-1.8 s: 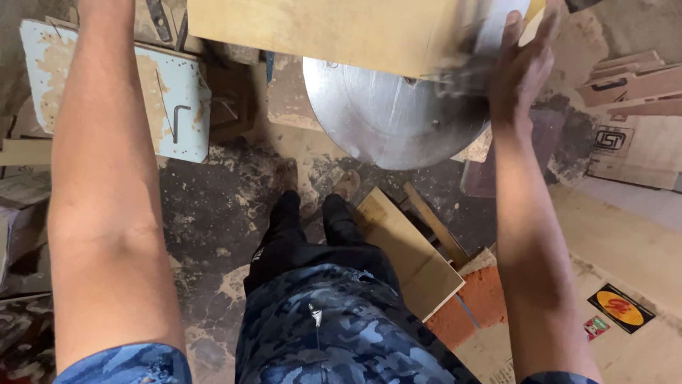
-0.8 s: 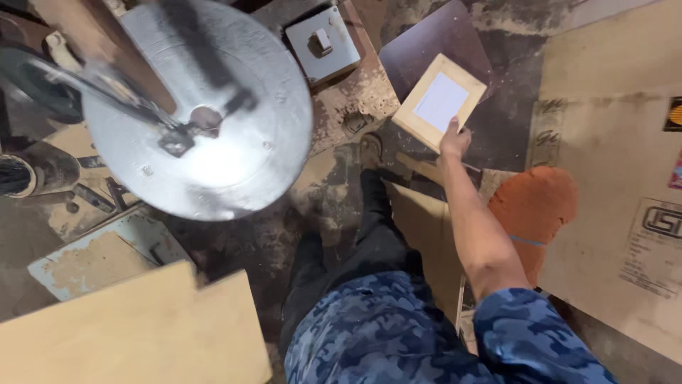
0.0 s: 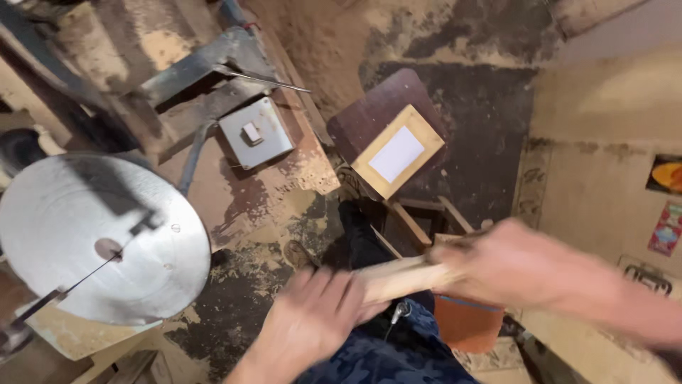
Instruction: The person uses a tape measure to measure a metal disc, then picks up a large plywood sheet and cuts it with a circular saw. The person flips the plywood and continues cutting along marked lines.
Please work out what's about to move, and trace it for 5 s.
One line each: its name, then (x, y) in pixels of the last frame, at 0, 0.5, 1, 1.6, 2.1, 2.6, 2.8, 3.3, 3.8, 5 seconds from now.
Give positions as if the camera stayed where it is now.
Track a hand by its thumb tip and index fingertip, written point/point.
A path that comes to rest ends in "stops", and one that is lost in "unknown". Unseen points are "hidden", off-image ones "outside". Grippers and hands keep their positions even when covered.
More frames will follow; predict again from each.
plain notched plywood offcut: (400, 279) outside outside hidden hidden hidden hidden hidden hidden hidden
large plywood sheet with printed templates: (389, 241) (389, 241) (389, 241) (389, 241) (401, 274) (390, 281) (387, 279) outside (260, 335) (294, 235)
left hand: (374, 308)/(347, 282) (234, 181)/(232, 162) (234, 238)/(223, 233) (253, 176)/(249, 170) (265, 370)/(264, 363) (252, 379)/(253, 371) outside/(270, 383) (278, 373)/(240, 359) (255, 375)/(263, 366) outside/(310, 383)
right hand: (452, 290)/(441, 253) (463, 21)/outside outside (371, 233)/(372, 230) (425, 302)/(444, 303) (400, 317)/(408, 316) (398, 316)/(403, 309) outside (78, 333)/(81, 262) (483, 285)/(486, 274)

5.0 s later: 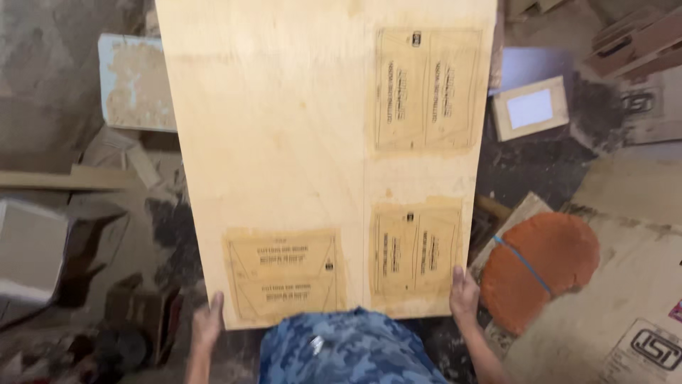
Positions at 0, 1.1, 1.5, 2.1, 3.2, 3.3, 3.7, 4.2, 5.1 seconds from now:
large plywood sheet with printed templates: (336, 149) (340, 142) (340, 144) (342, 144) (343, 139) (342, 141) (343, 133) (344, 128) (338, 113)
left hand: (221, 288)/(223, 303) (208, 268)/(214, 274) (210, 266)/(217, 273) (215, 267)/(217, 275) (220, 263)/(223, 272) (220, 261)/(223, 271) (220, 256)/(223, 266) (221, 254)/(226, 261) (218, 238)/(222, 248)
right hand: (456, 265)/(454, 267) (458, 280)/(480, 262) (459, 278)/(480, 260) (462, 275)/(483, 256) (465, 269)/(486, 251) (465, 267)/(485, 248) (464, 262)/(485, 242) (463, 258)/(484, 239) (459, 244)/(480, 225)

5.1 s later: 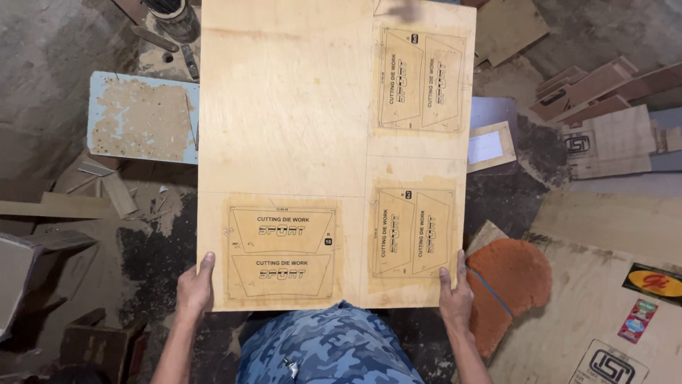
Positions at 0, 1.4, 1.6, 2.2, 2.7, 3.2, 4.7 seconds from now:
large plywood sheet with printed templates: (334, 147) (336, 143) (338, 144) (340, 140) (340, 140) (342, 147) (347, 142)
right hand: (442, 269)/(461, 252) (447, 265)/(466, 247) (447, 264)/(465, 246) (445, 261)/(465, 245) (446, 261)/(465, 245) (448, 260)/(473, 239) (408, 75)/(421, 49)

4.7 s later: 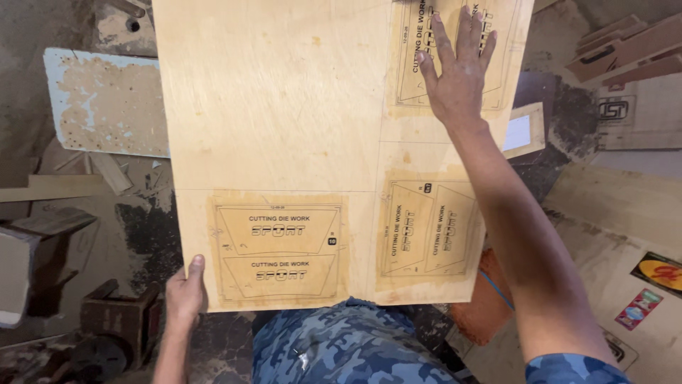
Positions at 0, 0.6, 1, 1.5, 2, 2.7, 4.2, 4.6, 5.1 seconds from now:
large plywood sheet with printed templates: (341, 137) (340, 139) (342, 135) (337, 133) (336, 129) (336, 127) (336, 122) (336, 118) (332, 115)
left hand: (198, 259)/(204, 264) (201, 261)/(209, 265) (201, 259)/(208, 263) (198, 255)/(203, 260) (196, 254)/(201, 261) (196, 252)/(198, 259) (194, 249)/(200, 253) (194, 246)/(201, 250) (189, 241)/(195, 247)
right hand: (419, 55)/(438, 17) (419, 55)/(437, 18) (419, 51)/(437, 16) (421, 49)/(441, 15) (422, 45)/(443, 9) (422, 41)/(444, 4) (425, 37)/(443, 1) (427, 35)/(442, 29) (438, 45)/outside

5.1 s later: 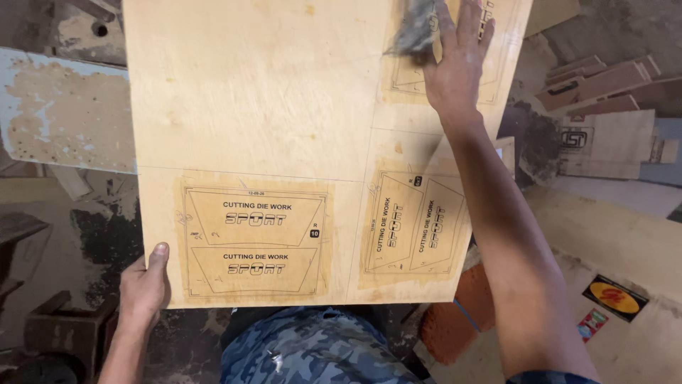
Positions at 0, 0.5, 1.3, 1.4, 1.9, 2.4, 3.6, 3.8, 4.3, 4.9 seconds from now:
large plywood sheet with printed templates: (318, 122) (320, 117) (320, 111) (318, 112) (316, 107) (320, 104) (313, 105) (318, 100) (320, 90) (317, 81)
left hand: (160, 246)/(167, 251) (161, 243)/(167, 246) (163, 240)/(171, 246) (161, 242)/(168, 247) (153, 240)/(162, 246) (153, 233)/(162, 240) (150, 228)/(163, 231) (153, 222)/(167, 223) (152, 215)/(166, 218) (152, 212)/(164, 216)
right hand: (429, 57)/(441, 4) (428, 35)/outside (410, 46)/(444, 4) (421, 26)/outside (422, 22)/outside (429, 19)/(450, 0) (450, 232)/(476, 212) (453, 229)/(480, 210) (456, 227)/(482, 206) (459, 213)/(486, 192)

